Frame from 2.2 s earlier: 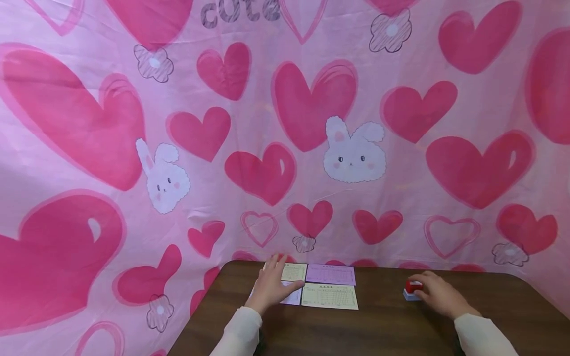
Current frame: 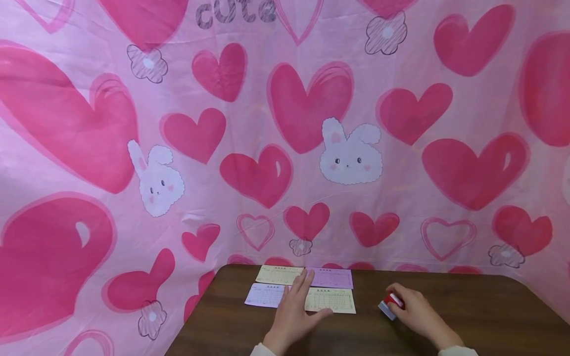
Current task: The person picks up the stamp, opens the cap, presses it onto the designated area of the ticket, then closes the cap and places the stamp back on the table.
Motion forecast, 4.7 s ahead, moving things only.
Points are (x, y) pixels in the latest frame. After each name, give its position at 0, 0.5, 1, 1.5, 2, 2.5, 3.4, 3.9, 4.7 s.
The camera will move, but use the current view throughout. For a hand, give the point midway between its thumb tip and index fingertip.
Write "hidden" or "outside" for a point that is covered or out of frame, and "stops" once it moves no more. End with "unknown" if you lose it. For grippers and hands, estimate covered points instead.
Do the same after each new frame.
red and light blue stamp: (390, 306) (383, 301) (384, 299) (387, 297) (387, 296) (382, 297) (374, 298) (368, 301) (363, 303)
left hand: (324, 294) (329, 300) (335, 303) (339, 308) (341, 309) (345, 312) (351, 317) (358, 324) (356, 320)
right hand: (389, 303) (384, 298) (386, 296) (390, 294) (390, 294) (386, 295) (377, 297) (371, 298) (366, 298)

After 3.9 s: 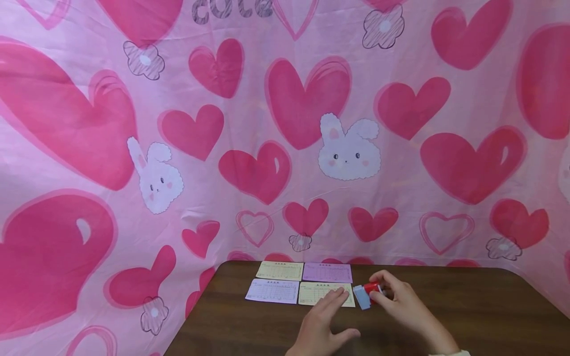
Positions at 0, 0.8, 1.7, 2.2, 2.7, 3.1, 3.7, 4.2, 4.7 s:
red and light blue stamp: (367, 295) (362, 296) (354, 302) stops
left hand: (357, 317) (355, 313) (349, 309) (347, 309) (342, 306) stops
right hand: (370, 291) (365, 292) (358, 299) (354, 299) stops

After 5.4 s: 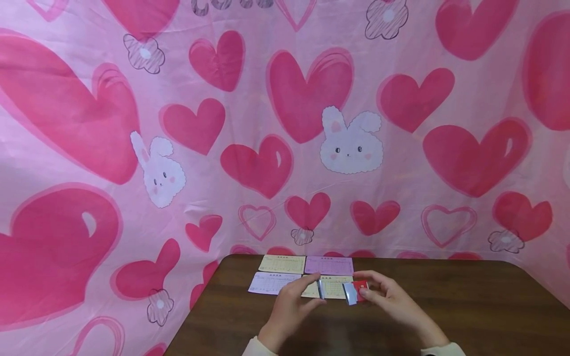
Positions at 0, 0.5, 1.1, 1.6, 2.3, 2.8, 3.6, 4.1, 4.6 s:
red and light blue stamp: (356, 292) (361, 289) (364, 288) (369, 282) (375, 280) (376, 279) (375, 278) (378, 276) (381, 274)
light blue stamp cap: (320, 289) (305, 290) (272, 292) (252, 301) (246, 308) (244, 311) (243, 314) (244, 313) hidden
left hand: (324, 292) (307, 294) (273, 296) (252, 307) (245, 316) (243, 319) (242, 323) (244, 320) (264, 295)
right hand: (359, 286) (363, 284) (368, 282) (372, 279) (378, 276) (381, 274) (380, 274) (382, 271) (387, 267)

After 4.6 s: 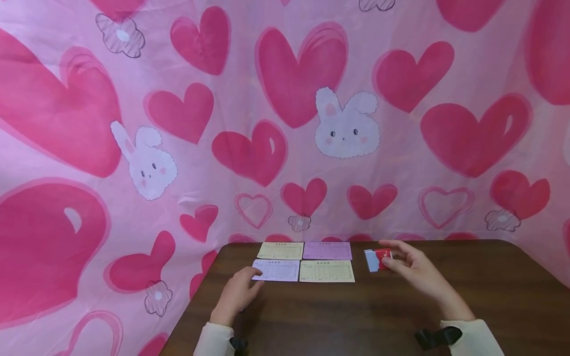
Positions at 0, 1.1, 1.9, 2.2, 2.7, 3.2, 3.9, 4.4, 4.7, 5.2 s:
red and light blue stamp: (378, 260) (379, 259) (379, 259) (380, 259) (378, 260) (378, 261) (377, 262) (376, 264) (375, 267) (371, 279)
yellow paper ticket: (327, 271) (327, 271) (328, 271) (330, 274) (335, 282) (339, 293) (340, 302) (343, 304) (343, 307) (343, 309)
left hand: (262, 283) (322, 290) (326, 294) (329, 298) (332, 309) (336, 323) (339, 339) (340, 343) (341, 346) (341, 350)
right hand: (384, 253) (385, 253) (385, 253) (384, 252) (383, 255) (383, 256) (382, 260) (381, 263) (380, 266) (373, 278)

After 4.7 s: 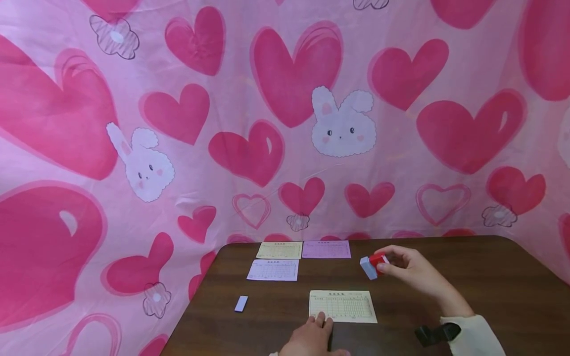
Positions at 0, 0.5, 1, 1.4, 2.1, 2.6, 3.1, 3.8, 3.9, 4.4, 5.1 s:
red and light blue stamp: (373, 265) (369, 277) (366, 296) (367, 300) (366, 310) stops
right hand: (378, 264) (371, 276) (364, 298) (363, 303) (363, 313) stops

